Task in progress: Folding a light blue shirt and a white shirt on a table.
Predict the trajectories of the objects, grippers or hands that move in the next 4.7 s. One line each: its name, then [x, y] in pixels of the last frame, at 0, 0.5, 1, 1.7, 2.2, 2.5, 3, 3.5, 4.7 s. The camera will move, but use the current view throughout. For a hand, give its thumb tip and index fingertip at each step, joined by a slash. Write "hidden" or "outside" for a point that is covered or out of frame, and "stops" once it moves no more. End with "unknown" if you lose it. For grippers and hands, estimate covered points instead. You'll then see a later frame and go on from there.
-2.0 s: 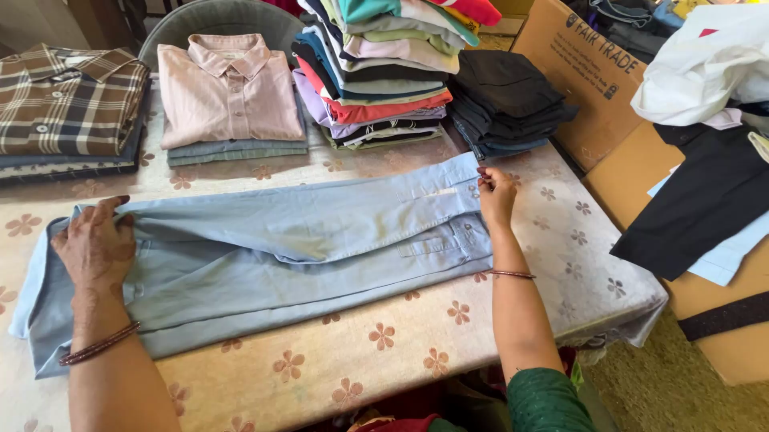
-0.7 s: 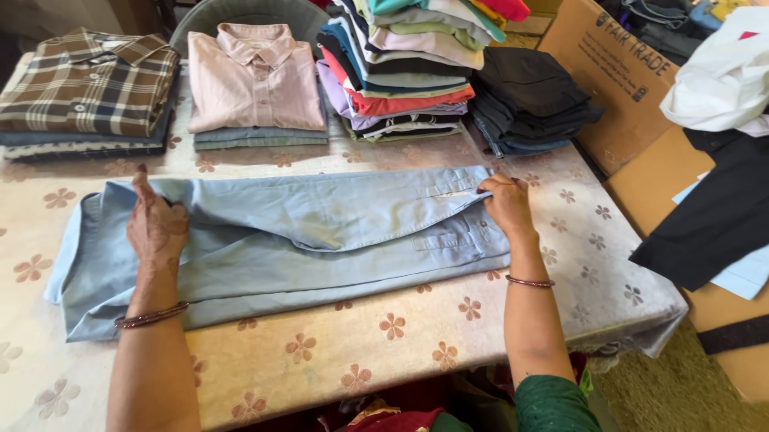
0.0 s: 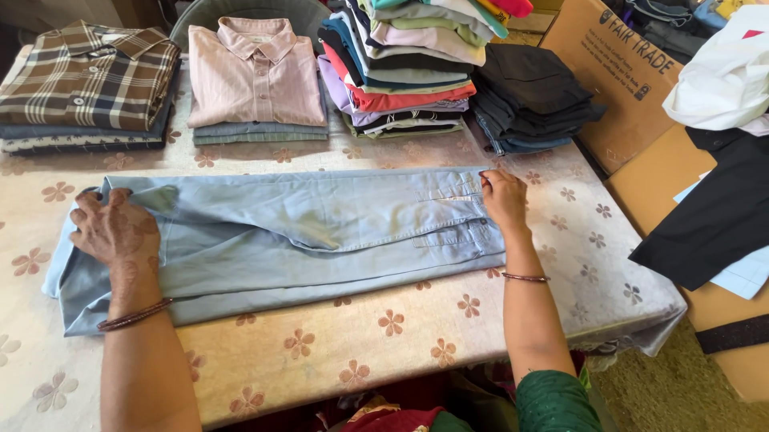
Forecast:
light blue shirt: [286, 244] [309, 240] [312, 237] [300, 239] [317, 235] [318, 229] [320, 225] [317, 221] [317, 229]
left hand: [129, 209]/[121, 192] [116, 211]/[120, 199] [121, 205]/[123, 197] [157, 186]/[144, 174] [232, 202]/[202, 179] [198, 190]/[157, 171] [151, 186]/[129, 178] [171, 183]/[117, 151] [201, 182]/[168, 165]
right hand: [484, 182]/[483, 175] [467, 180]/[468, 171] [471, 174]/[477, 170] [462, 162]/[471, 152] [442, 179]/[459, 162] [440, 178]/[458, 161] [440, 177]/[458, 160] [441, 172]/[456, 160] [457, 166]/[474, 156]

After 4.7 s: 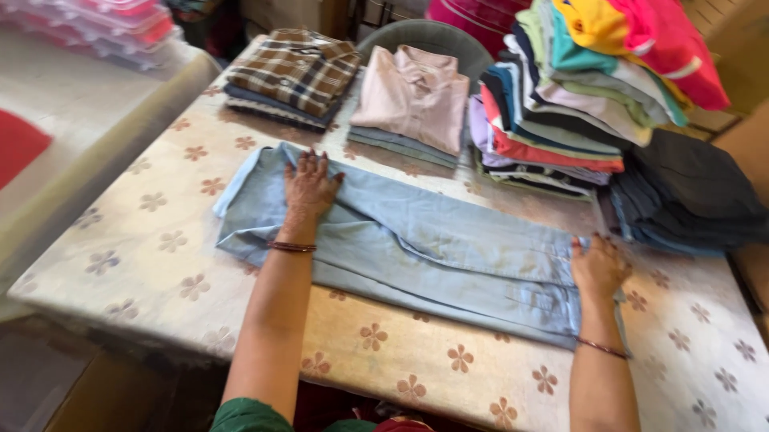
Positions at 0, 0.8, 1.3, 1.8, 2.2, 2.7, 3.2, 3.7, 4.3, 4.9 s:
light blue shirt: [415, 246] [389, 240] [389, 245] [388, 250] [382, 245] [382, 247] [384, 253] [413, 252] [417, 238] [410, 248]
left hand: [341, 171]/[322, 149] [449, 255]/[444, 216] [438, 271]/[457, 256] [441, 264]/[447, 251] [445, 272]/[441, 256] [441, 272]/[436, 264] [413, 228]/[395, 191] [352, 172]/[312, 146] [320, 252]/[305, 209] [380, 223]/[364, 180]
right hand: [574, 239]/[597, 236] [575, 250]/[608, 247] [602, 306]/[605, 282] [644, 285]/[638, 281] [600, 279]/[594, 268] [599, 255]/[613, 251] [549, 254]/[576, 246] [551, 250]/[579, 243] [549, 244]/[577, 236] [588, 269]/[632, 276]

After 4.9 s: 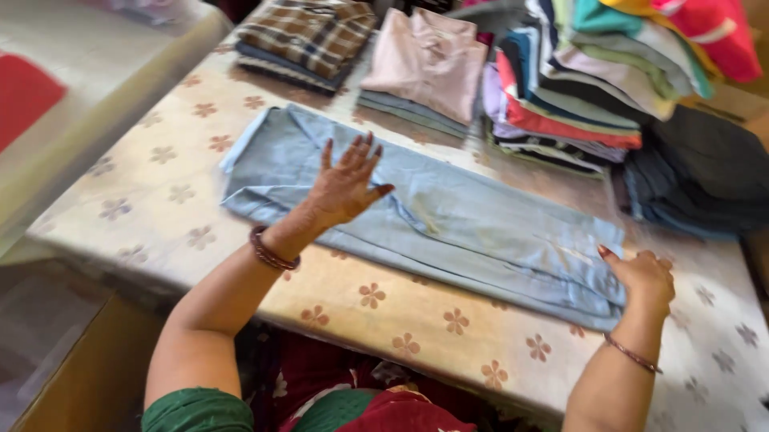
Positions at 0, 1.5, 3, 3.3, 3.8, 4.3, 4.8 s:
light blue shirt: [421, 218] [398, 211] [355, 190] [352, 192] [361, 194] [360, 192] [377, 189]
left hand: [391, 186]/[378, 143] [495, 244]/[496, 222] [444, 213]/[444, 192] [443, 216]/[451, 175] [444, 216]/[443, 185] [442, 216]/[444, 184] [481, 191]/[476, 186]
right hand: [598, 248]/[643, 259] [610, 236]/[644, 206] [467, 224]/[486, 188] [467, 258]/[475, 212] [506, 194]/[529, 185] [536, 202]/[526, 211] [573, 191]/[520, 184]

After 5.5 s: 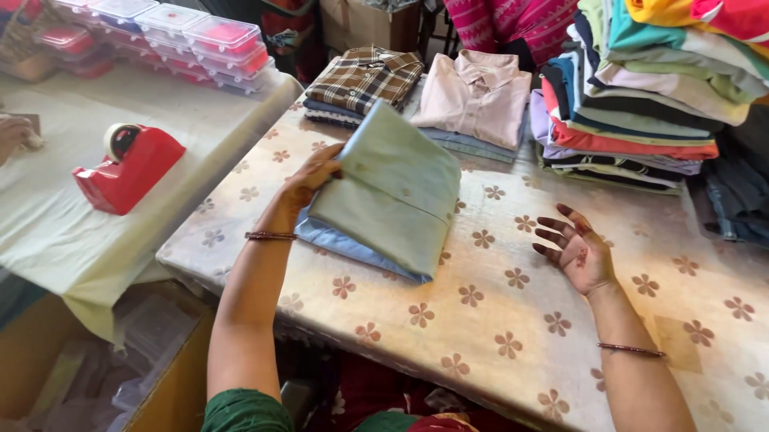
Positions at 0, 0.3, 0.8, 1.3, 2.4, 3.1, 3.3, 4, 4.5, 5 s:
light blue shirt: [387, 194] [379, 206] [367, 209] [373, 207] [417, 164] [461, 224] [457, 224] [458, 235] [461, 225] [455, 230]
left hand: [342, 167]/[352, 145] [343, 183]/[331, 155] [316, 185]/[305, 169] [356, 178]/[342, 160] [388, 198]/[394, 190] [452, 135]/[472, 131] [434, 138]/[456, 134] [398, 185]/[399, 171] [403, 168]/[401, 149] [441, 172]/[443, 151]
right hand: [580, 218]/[556, 207] [561, 224]/[547, 210] [555, 231]/[542, 216] [504, 238]/[499, 236] [420, 154]/[426, 105] [460, 288]/[443, 267] [451, 283]/[452, 254] [504, 182]/[513, 173] [519, 176]/[523, 169] [463, 205]/[465, 192]

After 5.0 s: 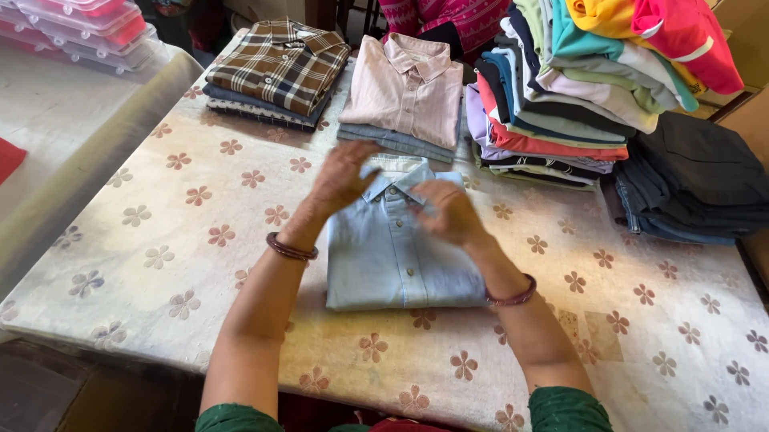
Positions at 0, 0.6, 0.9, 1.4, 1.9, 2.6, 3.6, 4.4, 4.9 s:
left hand: [381, 174]/[382, 149] [411, 221]/[414, 186] [412, 220]/[417, 187] [378, 222]/[368, 218] [344, 312]/[332, 271] [340, 312]/[335, 276] [393, 227]/[381, 186] [360, 229]/[324, 189] [358, 247]/[342, 200]
right hand: [407, 212]/[410, 199] [359, 340]/[338, 283] [386, 370]/[352, 317] [442, 279]/[445, 251] [477, 291]/[487, 272] [478, 312]/[482, 285] [423, 226]/[438, 191] [457, 235]/[460, 228] [445, 256]/[456, 213]

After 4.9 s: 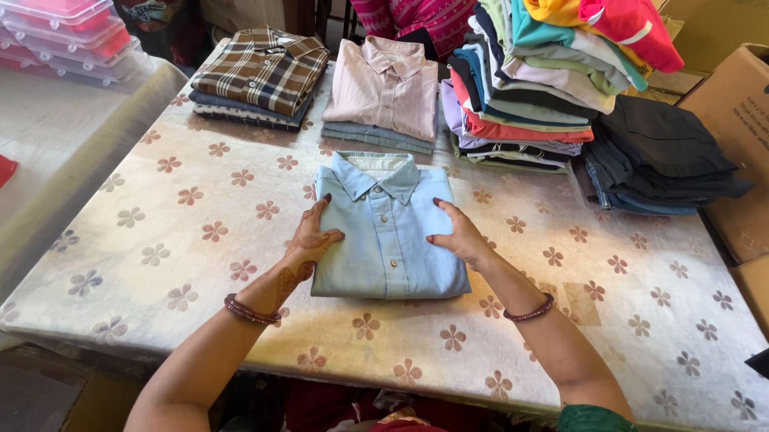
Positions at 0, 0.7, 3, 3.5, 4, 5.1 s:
light blue shirt: [388, 230] [405, 121] [382, 80] stops
white shirt: hidden hidden outside outside outside [439, 258]
left hand: [342, 237]/[324, 194] [355, 133]/[349, 74] unknown
right hand: [425, 240]/[434, 198] [454, 134]/[458, 89] outside outside [619, 216]/[629, 235] [489, 314]/[492, 275]

